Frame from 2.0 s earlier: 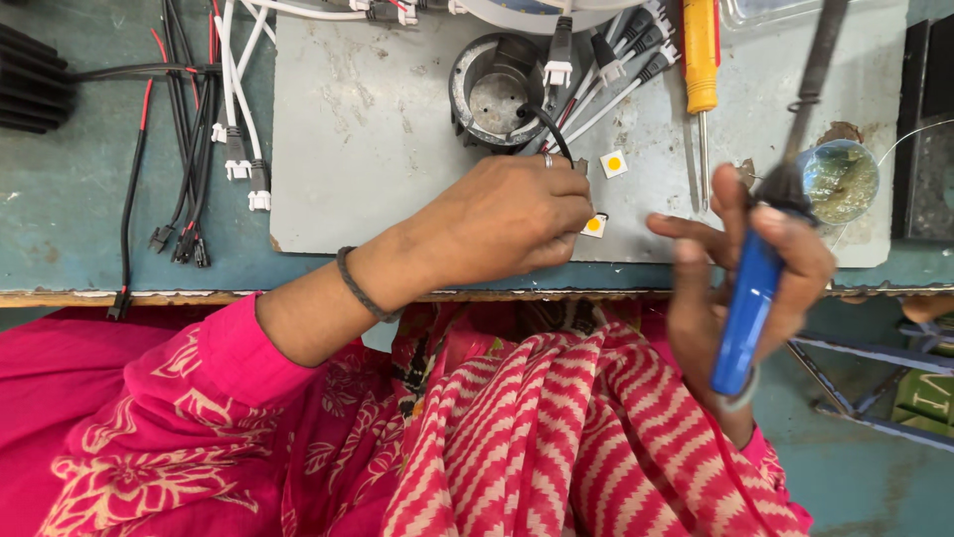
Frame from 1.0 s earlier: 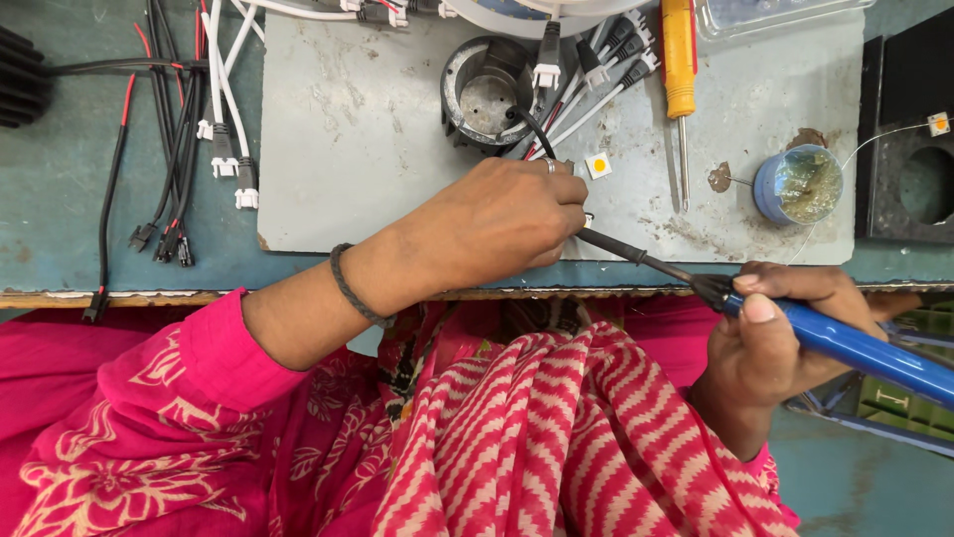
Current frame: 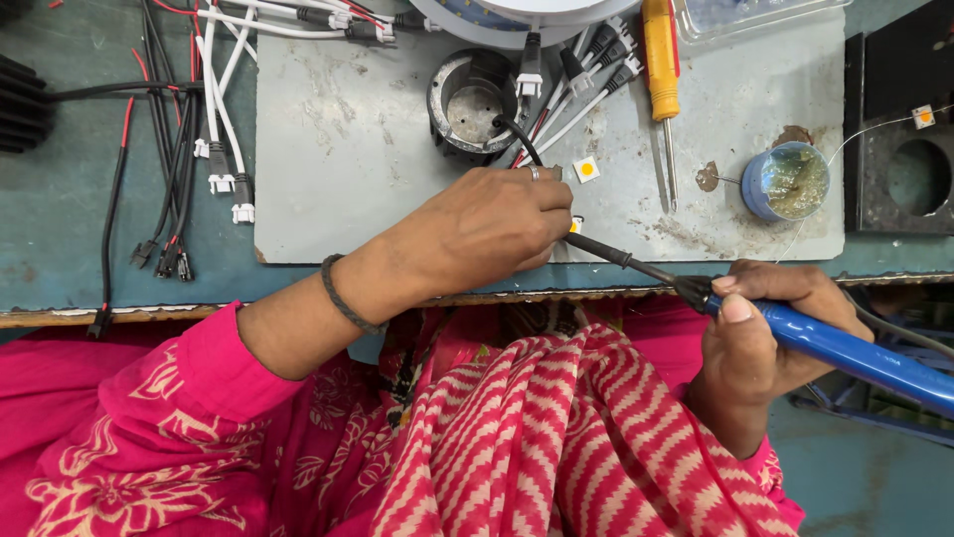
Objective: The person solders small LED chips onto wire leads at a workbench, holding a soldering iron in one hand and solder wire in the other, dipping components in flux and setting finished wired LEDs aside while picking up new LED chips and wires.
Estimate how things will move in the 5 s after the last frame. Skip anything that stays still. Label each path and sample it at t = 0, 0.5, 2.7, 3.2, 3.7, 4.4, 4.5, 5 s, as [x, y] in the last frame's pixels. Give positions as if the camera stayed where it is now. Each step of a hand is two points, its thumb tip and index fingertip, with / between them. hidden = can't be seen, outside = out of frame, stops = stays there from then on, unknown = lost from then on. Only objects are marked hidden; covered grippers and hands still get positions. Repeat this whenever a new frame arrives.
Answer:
blue-handled soldering iron: [715, 297] [741, 297] [930, 430] [790, 293] [711, 281] [710, 200] [727, 223] [836, 179]
black finned lamp housing with lead: [21, 104] [21, 104] [21, 104] [21, 104] [21, 104] [120, 55] [147, 74] [272, 159]
small blue flux tub: [786, 182] [786, 182] [786, 182] [786, 182] [786, 182] [786, 182] [786, 182] [737, 177]
right hand: [741, 298]/[741, 291] [777, 298]/[786, 299] [848, 440]/[898, 457] [749, 330]/[785, 315] [703, 224]/[683, 216] [678, 246]/[719, 231] [683, 275]/[723, 252] [666, 197]/[805, 172]

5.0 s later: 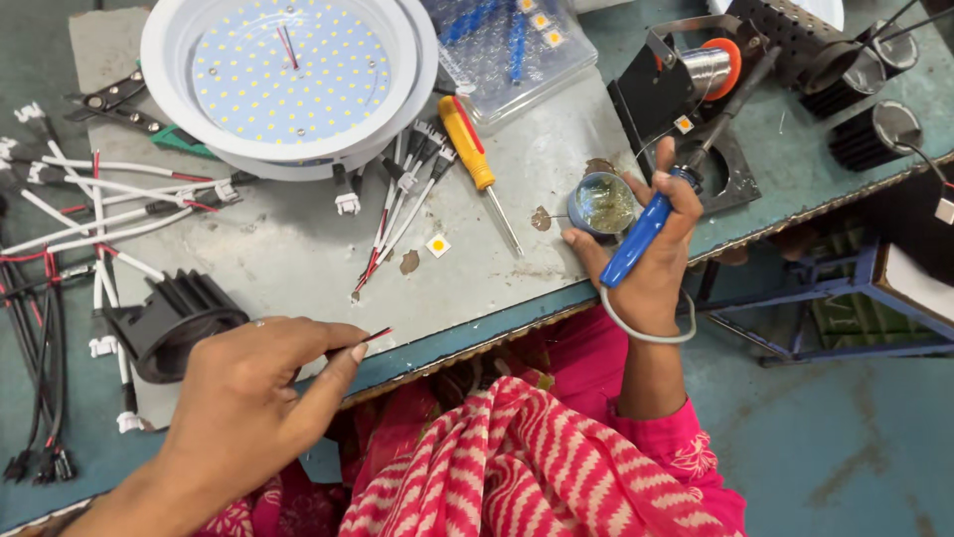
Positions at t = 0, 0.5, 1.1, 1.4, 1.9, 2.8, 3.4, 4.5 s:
blue-handled soldering iron: [683, 179] [533, 232] [487, 253] [483, 263] [477, 266] [699, 195] [505, 197] [595, 296]
black finned lamp housing with lead: [176, 325] [219, 301] [215, 294] [219, 290] [219, 289] [207, 303] [257, 232] [275, 157]
small blue flux tub: [602, 204] [451, 301] [415, 310] [414, 316] [413, 320] [611, 202] [588, 203] [588, 203]
left hand: [350, 357]/[354, 335] [378, 349]/[371, 325] [377, 345]/[362, 334] [375, 336]/[362, 329] [370, 331]/[360, 321] [364, 339]/[360, 332] [400, 278]/[396, 265] [404, 213]/[395, 198]
right hand: [563, 233]/[657, 181] [440, 353]/[511, 275] [404, 359]/[461, 298] [403, 366]/[455, 308] [403, 371]/[453, 311] [575, 220]/[680, 186] [462, 262]/[483, 222] [525, 254]/[537, 261]

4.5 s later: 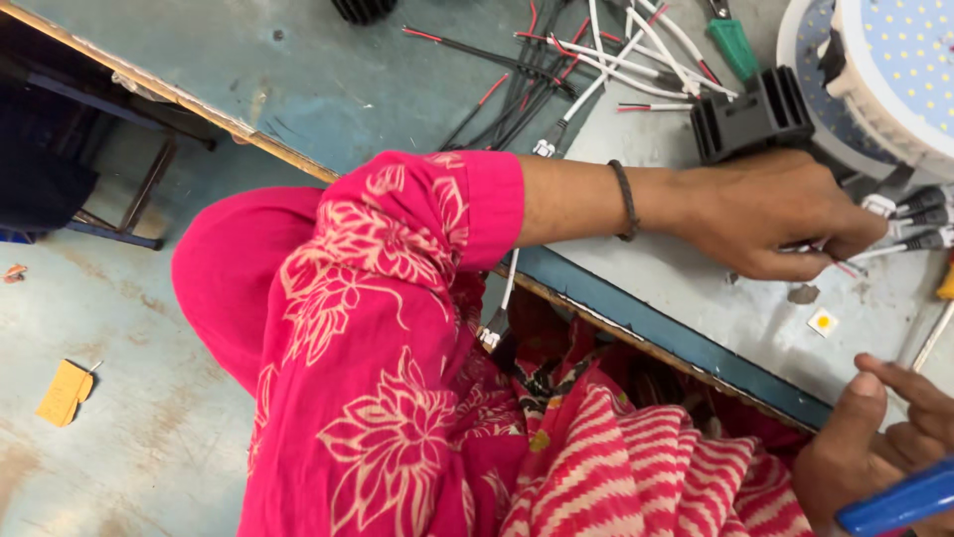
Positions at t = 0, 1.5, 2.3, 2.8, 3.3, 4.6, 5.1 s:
black finned lamp housing with lead: [751, 116] [709, 121] [738, 99] [710, 107] [688, 133] [686, 139] [689, 142]
square white and yellow LED chip: [823, 321] [823, 321] [823, 321] [797, 316] [772, 311] [735, 316] [735, 316]
short white connector cable: [510, 283] [510, 283] [527, 300] [548, 175] [574, 26] [574, 26] hidden
left hand: [814, 260]/[829, 243] [750, 270]/[762, 246] [783, 250]/[799, 228] [762, 250]/[766, 232] [706, 305]/[712, 289] [677, 331]/[702, 307] [687, 314]/[714, 298]
right hand: [857, 392]/[857, 407] outside [541, 402]/[527, 400] [850, 373]/outside [778, 330]/[817, 304] [772, 360]/[818, 340] outside

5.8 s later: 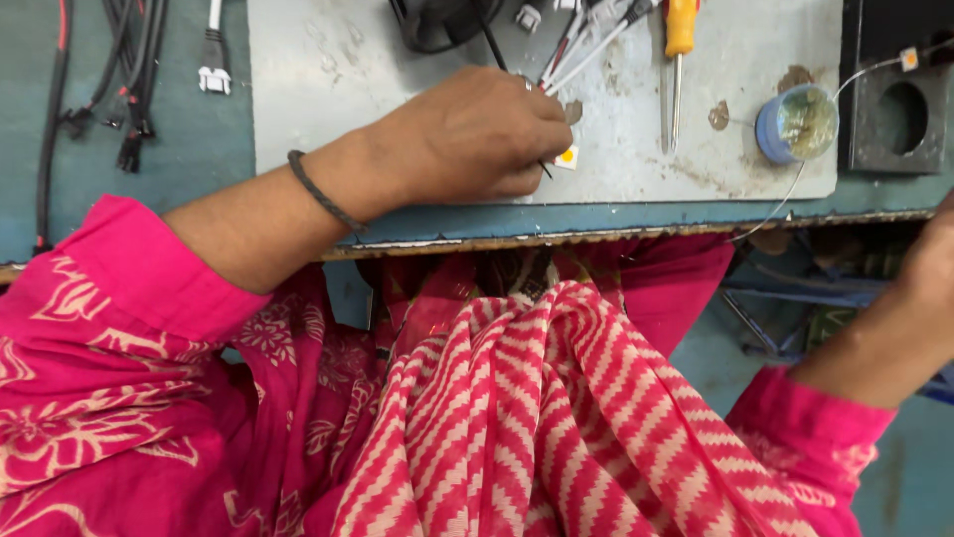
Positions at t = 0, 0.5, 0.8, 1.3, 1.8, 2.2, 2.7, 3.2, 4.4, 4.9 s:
blue-handled soldering iron: hidden hidden outside [901, 226] [851, 218] [752, 211] [758, 209] [739, 208] [750, 219] [787, 151]
black finned lamp housing with lead: [444, 18] outside outside outside outside outside outside outside outside outside

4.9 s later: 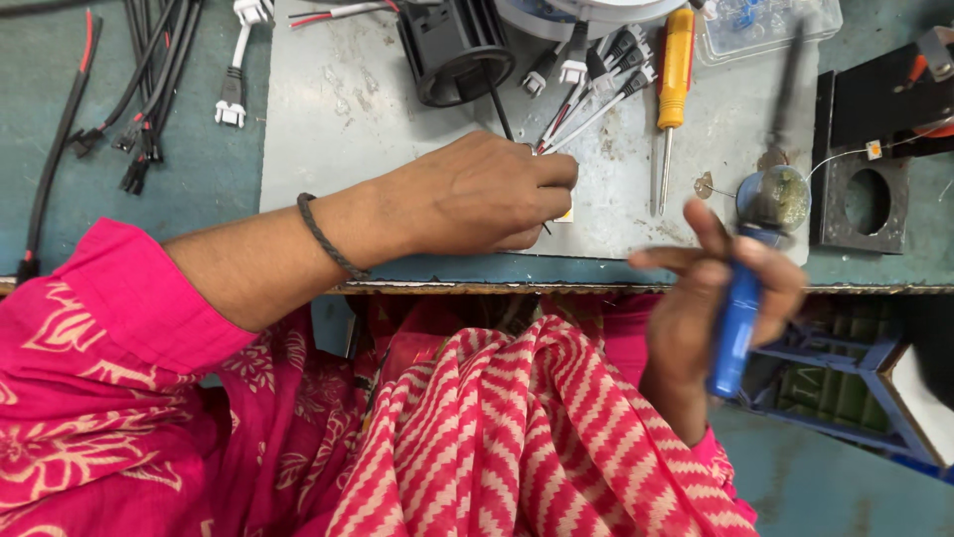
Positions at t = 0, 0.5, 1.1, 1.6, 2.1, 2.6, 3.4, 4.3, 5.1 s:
blue-handled soldering iron: [760, 231] [648, 206] [644, 183] [648, 185] [650, 189] [748, 236] [714, 296] [715, 305] [815, 300]
black finned lamp housing with lead: [456, 51] [459, 55] [465, 57] [468, 61] [463, 67] [464, 68] [468, 62] [472, 66] [463, 65]
square white and yellow LED chip: [566, 213] [563, 232] [560, 228] [562, 225] [566, 226] stops
left hand: [531, 222]/[532, 206] [539, 227]/[547, 208] [537, 229]/[548, 217] [544, 232]/[541, 216] [532, 244]/[533, 223] [532, 241]/[532, 219] [530, 229]/[525, 210] [532, 234]/[529, 218] [526, 243]/[514, 223]
right hand: [715, 272]/[753, 248] [590, 248]/[623, 236] [557, 231]/[620, 209] [562, 228]/[627, 207] [562, 229]/[628, 210] [695, 266]/[748, 248] [763, 295]/[760, 291] [762, 303]/[767, 301] [866, 307]/[852, 310]

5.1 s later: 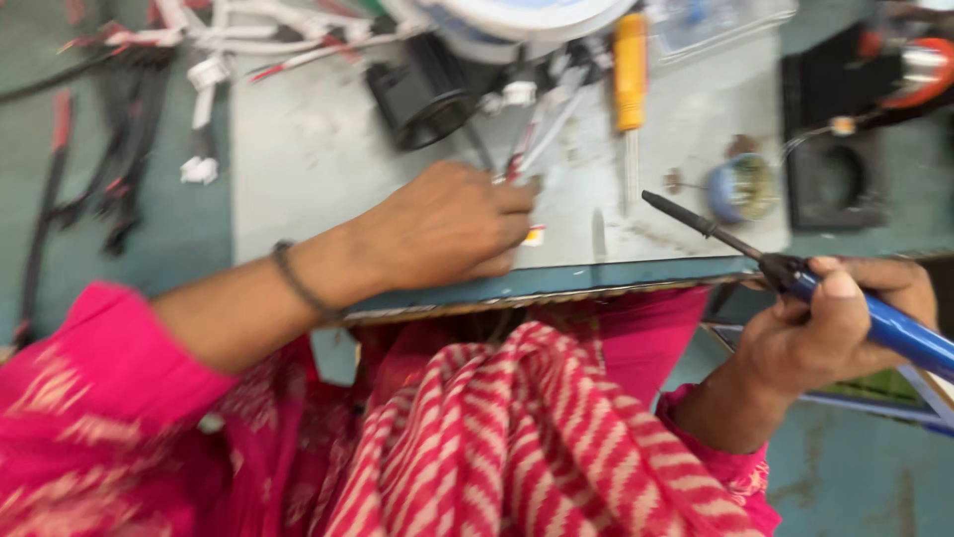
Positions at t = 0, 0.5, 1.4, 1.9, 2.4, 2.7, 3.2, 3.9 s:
blue-handled soldering iron: [794, 277] [808, 253] [769, 298] [683, 281] [684, 284] [689, 285] [694, 282] [706, 289]
right hand: [843, 279]/[833, 283] [848, 246]/[832, 254] [822, 297]/[814, 295] [720, 280]/[716, 275] [725, 279]/[721, 273] [729, 283]/[727, 278] [740, 278]/[732, 275] [747, 280]/[739, 280]

